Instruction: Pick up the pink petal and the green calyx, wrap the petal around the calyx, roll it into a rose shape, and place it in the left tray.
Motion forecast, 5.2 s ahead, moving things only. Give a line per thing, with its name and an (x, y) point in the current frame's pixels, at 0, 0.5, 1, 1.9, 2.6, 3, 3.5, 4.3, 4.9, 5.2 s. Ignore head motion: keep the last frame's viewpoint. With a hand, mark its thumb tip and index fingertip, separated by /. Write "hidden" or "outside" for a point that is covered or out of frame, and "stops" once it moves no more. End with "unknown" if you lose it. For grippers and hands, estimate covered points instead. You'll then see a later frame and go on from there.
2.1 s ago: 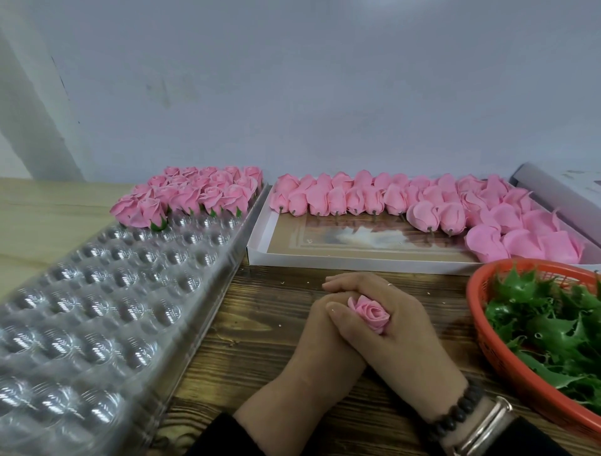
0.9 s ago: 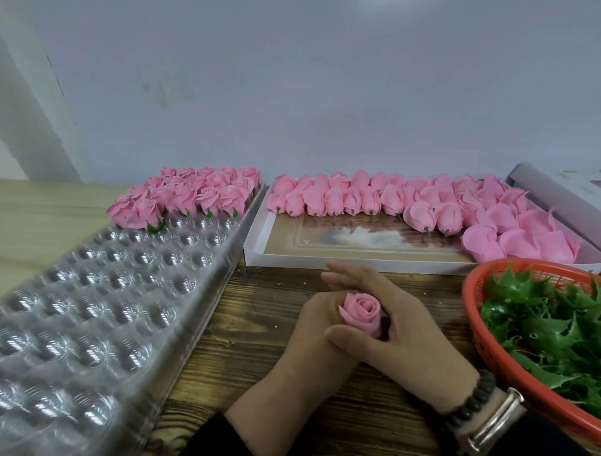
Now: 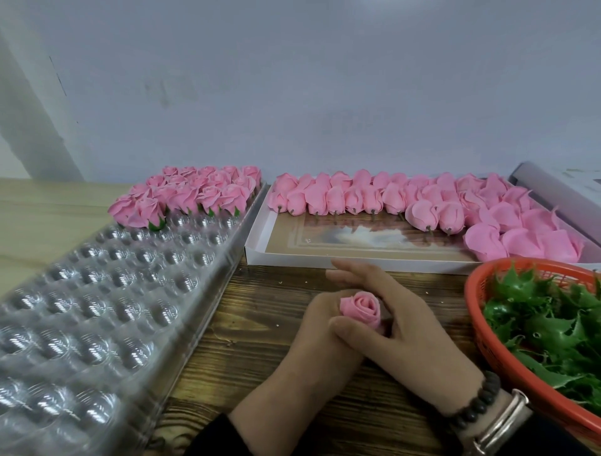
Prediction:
pink foam rose with green calyx: (361, 310) (363, 312) (365, 314) (363, 313) (364, 312) (375, 315) (381, 315) (331, 300) (340, 310) (345, 307)
left hand: (389, 321)/(397, 329) (388, 337)/(399, 334) (394, 316)/(398, 320) (387, 318)/(399, 320) (390, 317)/(400, 323) (393, 322)/(415, 323) (396, 310)/(414, 293) (357, 315)/(356, 313) (361, 335)/(361, 289) (359, 335)/(363, 255)
right hand: (333, 324)/(323, 263) (340, 294)/(311, 292) (328, 327)/(325, 262) (331, 324)/(327, 261) (326, 324)/(318, 278) (333, 308)/(317, 296) (335, 292)/(312, 289) (344, 303)/(322, 268) (331, 325)/(317, 300) (341, 322)/(329, 302)

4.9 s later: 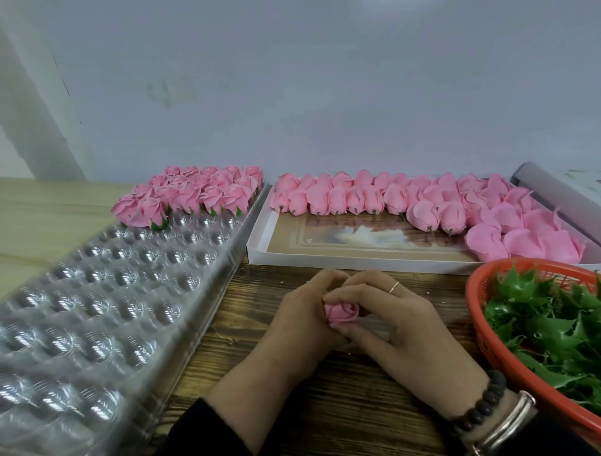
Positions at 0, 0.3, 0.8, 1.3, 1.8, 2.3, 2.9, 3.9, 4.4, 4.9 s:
pink foam rose with green calyx: (341, 309) (346, 307) (359, 296) (360, 296) (231, 185) (175, 201) (181, 212) (176, 211) stops
left hand: (362, 335)/(362, 289) (360, 335)/(365, 255) (361, 312)/(362, 275) (361, 310)/(372, 275) (253, 193)/(236, 176) (184, 208)/(172, 197) (185, 219)/(174, 213) unknown
right hand: (332, 324)/(318, 299) (342, 321)/(330, 302) (349, 306)/(347, 288) (340, 306)/(348, 272) (355, 296)/(352, 269) (354, 304)/(348, 269) (351, 307)/(344, 275) unknown

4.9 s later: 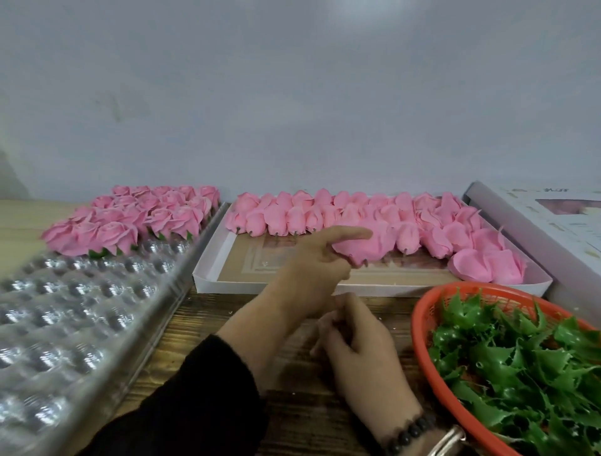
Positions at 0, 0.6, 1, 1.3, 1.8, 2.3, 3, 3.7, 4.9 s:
pink foam petal bud: hidden (311, 306) (295, 307) (285, 309) (275, 307) (267, 307) (278, 319) (277, 321) (302, 318)

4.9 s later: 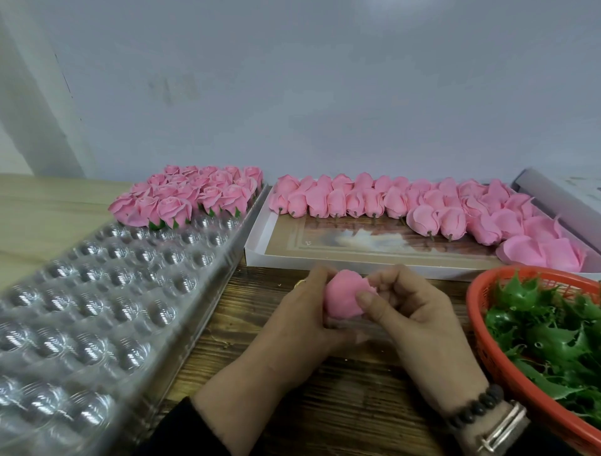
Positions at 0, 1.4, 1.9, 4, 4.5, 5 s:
pink foam petal bud: (347, 294) (316, 283) (340, 313) (351, 306) (359, 299) (367, 292)
left hand: (371, 334)/(356, 285) (352, 290)/(340, 302) (362, 339)/(346, 236) unknown
right hand: (352, 298)/(358, 292) (332, 312)/(336, 284) (324, 326)/(321, 304) (355, 296)/(358, 289) unknown

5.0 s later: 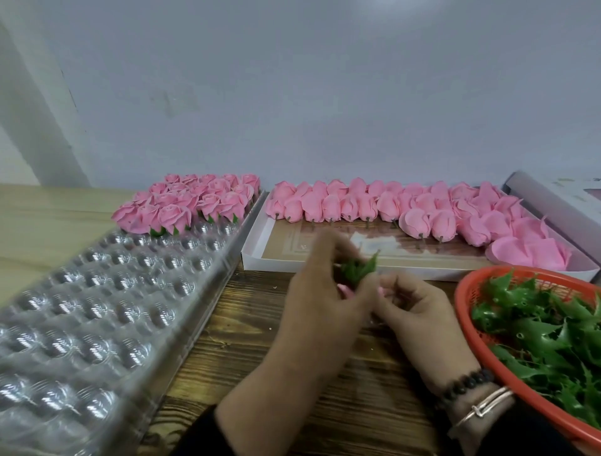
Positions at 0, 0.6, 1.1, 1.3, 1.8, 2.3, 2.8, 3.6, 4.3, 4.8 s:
pink foam petal bud: (357, 292) (371, 288) (351, 299) (347, 299) (351, 296) (334, 320) (287, 284) (305, 287) (335, 308) (339, 307)
green plastic calyx: (356, 271) (321, 293) (323, 297) (321, 299) (332, 294) (321, 301) (309, 308) (330, 313) (324, 313) (321, 313)
left hand: (379, 278)/(367, 262) (328, 310)/(333, 277) (335, 316)/(344, 280) (342, 318)/(349, 279) (343, 323)/(350, 254) (348, 327)/(349, 321) (328, 267)/(337, 266) (354, 286)/(357, 289) (352, 319)/(351, 307) (357, 329)/(339, 295)
right hand: (358, 294)/(360, 288) (376, 294)/(379, 287) (351, 307)/(349, 295) (344, 305)/(340, 295) (348, 300)/(343, 290) (326, 313)/(318, 311) (318, 312)/(336, 281) (310, 331)/(325, 312) (312, 327)/(310, 289) (334, 309)/(338, 301)

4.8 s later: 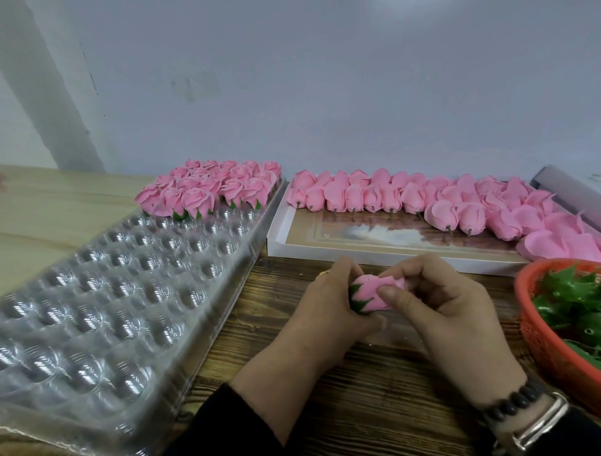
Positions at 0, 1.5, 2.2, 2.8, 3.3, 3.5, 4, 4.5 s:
pink foam petal bud: (376, 292) hidden (366, 288) (380, 309) (369, 290) (363, 285) (377, 290) (393, 291)
left hand: (392, 317)/(375, 281) (396, 295)/(401, 293) (402, 302)/(401, 304) (385, 295)/(405, 294) (397, 297)/(403, 302) (401, 299)/(397, 305) (397, 299)/(407, 302) (398, 290)/(413, 275)
right hand: (371, 295)/(378, 286) (346, 269)/(327, 275) (340, 313)/(332, 251) (344, 281)/(320, 273) (334, 311)/(330, 256) (345, 318)/(342, 247) (341, 300)/(332, 266) (355, 267)/(328, 266)

